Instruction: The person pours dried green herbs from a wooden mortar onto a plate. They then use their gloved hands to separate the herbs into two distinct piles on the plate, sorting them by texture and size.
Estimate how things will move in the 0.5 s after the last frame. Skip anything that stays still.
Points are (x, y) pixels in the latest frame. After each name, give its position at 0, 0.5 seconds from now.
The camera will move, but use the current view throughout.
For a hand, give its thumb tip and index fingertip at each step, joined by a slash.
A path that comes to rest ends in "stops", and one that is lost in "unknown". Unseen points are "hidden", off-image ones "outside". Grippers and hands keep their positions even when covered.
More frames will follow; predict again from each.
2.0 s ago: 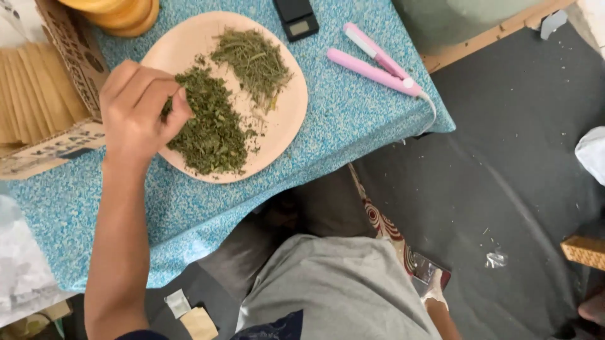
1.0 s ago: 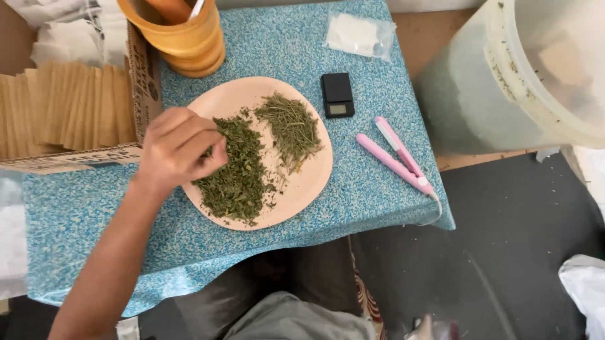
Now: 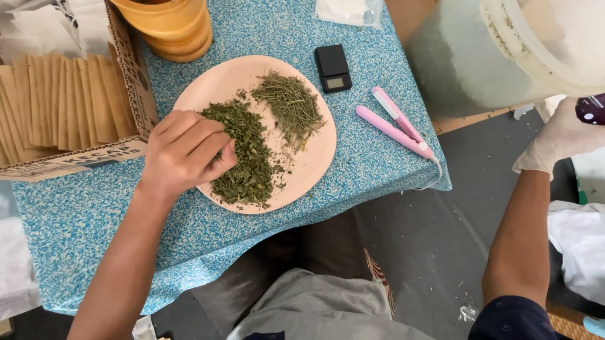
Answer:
right hand: (578, 88)/(598, 96) (583, 87)/outside

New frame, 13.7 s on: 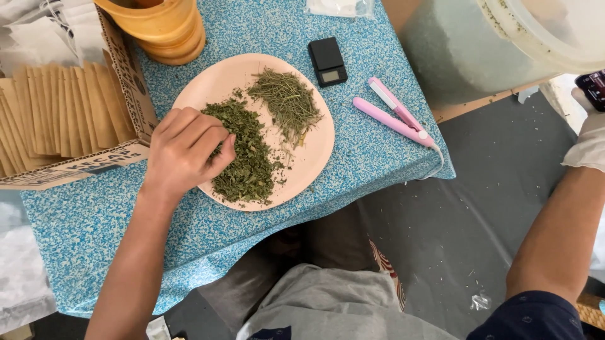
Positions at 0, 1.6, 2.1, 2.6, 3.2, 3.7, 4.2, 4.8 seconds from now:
black smartphone: hidden hidden hidden (592, 170) (430, 268) (428, 280) (427, 290) (425, 284)
left hand: (232, 130)/(222, 141) (233, 128)/(224, 137) (230, 129)/(223, 138) (225, 126)/(220, 138) (216, 132)/(211, 145) (219, 131)/(214, 141) (214, 135)/(211, 147) (218, 141)/(218, 145)

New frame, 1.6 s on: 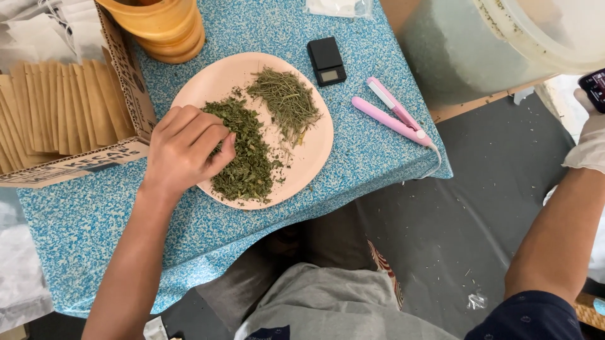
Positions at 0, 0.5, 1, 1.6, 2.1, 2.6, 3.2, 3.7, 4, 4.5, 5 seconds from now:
black smartphone: hidden hidden (587, 170) (428, 267) (427, 280) (426, 290) (424, 284) (393, 283) hidden hidden hidden
left hand: (232, 129)/(223, 138) (229, 129)/(222, 139) (224, 126)/(219, 139) (215, 133)/(210, 146) (218, 132)/(213, 142) (213, 135)/(210, 148) (217, 142)/(217, 145) (195, 148)/(196, 144) (165, 129)/(176, 142) (177, 129)/(184, 134) (186, 135)/(184, 141)

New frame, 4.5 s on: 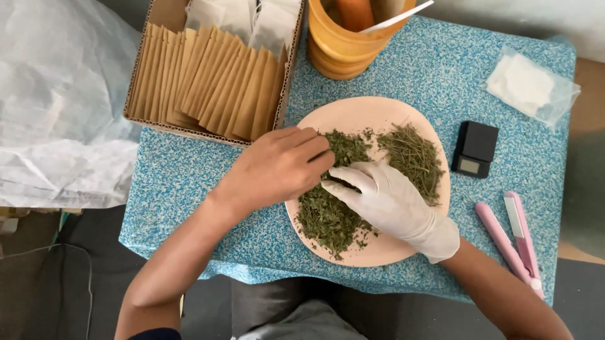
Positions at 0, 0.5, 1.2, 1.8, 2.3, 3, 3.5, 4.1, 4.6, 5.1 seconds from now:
thin dried herb stem: hidden hidden (340, 167) (338, 174) (348, 183) (409, 149) hidden hidden hidden hidden
left hand: (322, 154)/(324, 160) (323, 157)/(317, 161) (330, 170)/(331, 170) (328, 166)/(315, 177) (333, 175)/(325, 181) (338, 176)/(322, 181) (329, 174)/(321, 178) (347, 183)/(336, 190) (340, 179)/(335, 178) (333, 195)/(337, 182)
right hand: (338, 187)/(334, 184) (353, 186)/(348, 174) (351, 176)/(348, 164) (346, 184)/(345, 174) (362, 197)/(357, 180) (413, 155)/(420, 153) (419, 169)/(428, 150) (351, 194)/(359, 187) (405, 144)/(418, 141) (365, 181)/(374, 174)

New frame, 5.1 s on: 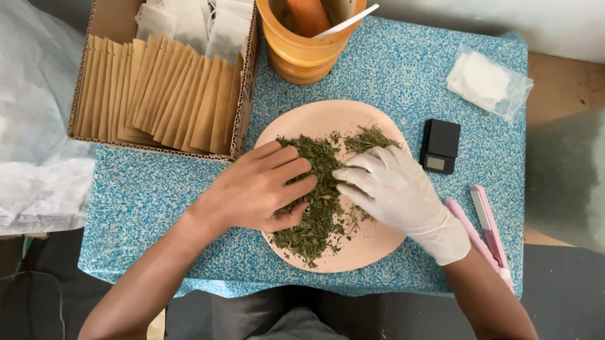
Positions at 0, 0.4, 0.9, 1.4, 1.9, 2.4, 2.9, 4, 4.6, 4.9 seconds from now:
left hand: (306, 198)/(310, 185) (313, 193)/(311, 186) (317, 185)/(324, 186) (316, 180)/(322, 183) (316, 182)/(315, 188) (323, 184)/(321, 185) (319, 180)/(315, 181) (303, 177)/(319, 157) (298, 167)/(317, 148) (307, 176)/(317, 163)
right hand: (338, 182)/(346, 174) (332, 179)/(348, 175) (332, 186)/(336, 183) (334, 186)/(336, 183) (326, 192)/(326, 181) (335, 190)/(333, 186) (366, 164)/(363, 166) (364, 154)/(363, 148) (326, 183)/(315, 173) (323, 182)/(325, 174)

